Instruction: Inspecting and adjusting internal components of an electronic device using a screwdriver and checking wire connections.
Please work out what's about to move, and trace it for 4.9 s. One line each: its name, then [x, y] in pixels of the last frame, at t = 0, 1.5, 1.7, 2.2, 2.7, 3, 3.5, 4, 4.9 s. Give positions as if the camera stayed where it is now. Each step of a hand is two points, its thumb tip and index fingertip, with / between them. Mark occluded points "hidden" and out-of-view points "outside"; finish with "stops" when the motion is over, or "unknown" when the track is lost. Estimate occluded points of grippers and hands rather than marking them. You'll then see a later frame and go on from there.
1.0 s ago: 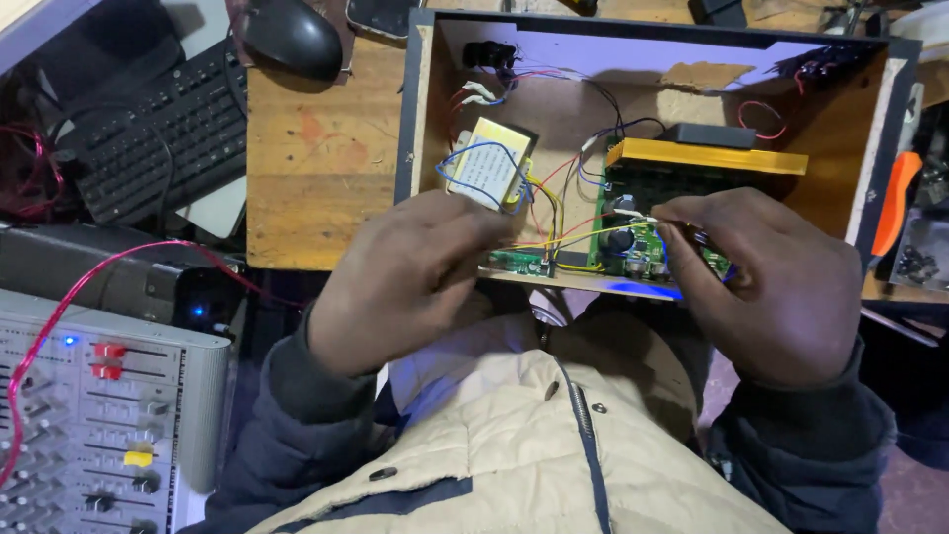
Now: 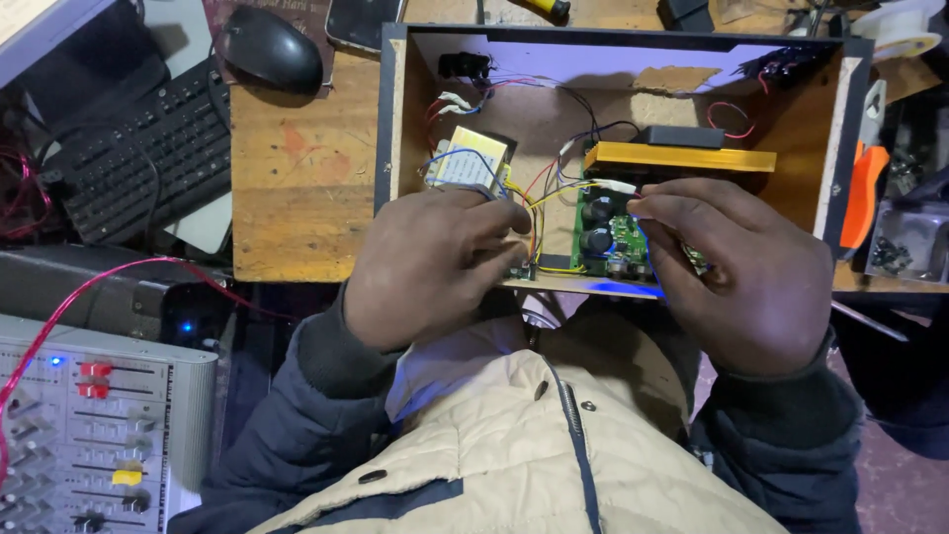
open wooden amplifier case: [620, 160] [620, 160] [620, 160] [620, 160] [620, 160] [613, 181] [612, 199] [608, 211] [607, 203]
long metal-shaft screwdriver: [848, 311] [859, 309] [855, 308] [857, 306] [845, 315] [845, 326] [847, 409] [717, 404] hidden
white connector with yellow and red wires: [614, 187] [603, 204] [601, 209] [608, 200] [603, 200] [603, 202] [607, 179] stops
left hand: [522, 248]/[515, 237] [547, 255]/[518, 271] [550, 255]/[500, 277] [561, 315]/[543, 267] [497, 296]/[518, 264] [497, 297]/[524, 268] [508, 305]/[515, 276] [506, 304]/[524, 261] [472, 287]/[494, 263]
right hand: [647, 218]/[635, 207] [642, 226]/[635, 210] [640, 227]/[634, 210] [648, 229]/[634, 209] [646, 220]/[633, 210] [644, 241]/[632, 223] [650, 292]/[639, 270] [556, 309]/[563, 270] [533, 285]/[540, 274]

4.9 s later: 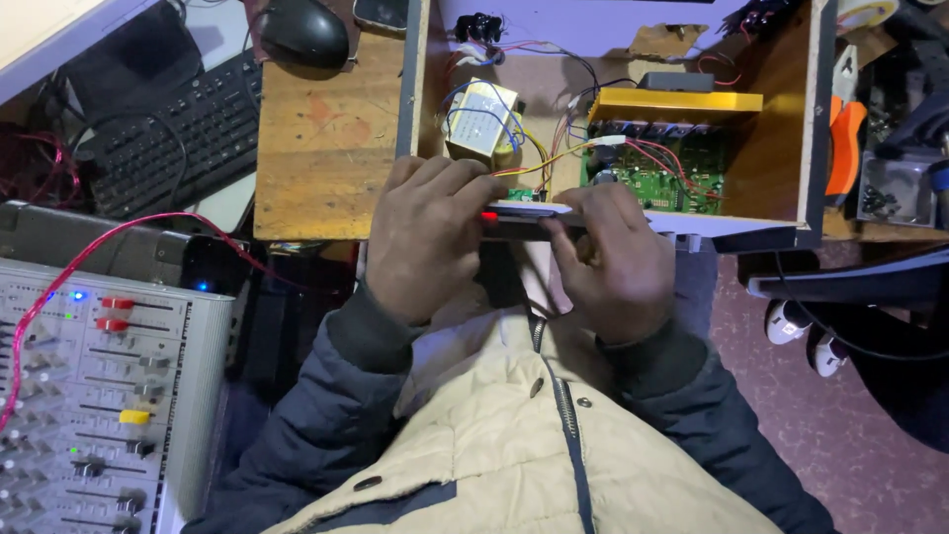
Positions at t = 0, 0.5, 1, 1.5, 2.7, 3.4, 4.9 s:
open wooden amplifier case: [615, 116] [616, 115] [613, 115] [614, 118] [620, 55] stops
long metal-shaft screwdriver: hidden hidden hidden [882, 279] [808, 222] [857, 269] [818, 289]
left hand: [487, 220]/[510, 187] [436, 209]/[445, 204] [445, 207]/[442, 203] [465, 209]/[465, 183] [587, 173]/[606, 138] [601, 186]/[617, 155] [601, 184]/[617, 154]
right hand: [546, 213]/[554, 198] [562, 223]/[561, 196] [558, 214]/[562, 207] [850, 206]/[843, 186] [789, 180]/[854, 132] [857, 245]/[903, 214] [900, 197]/[885, 194]

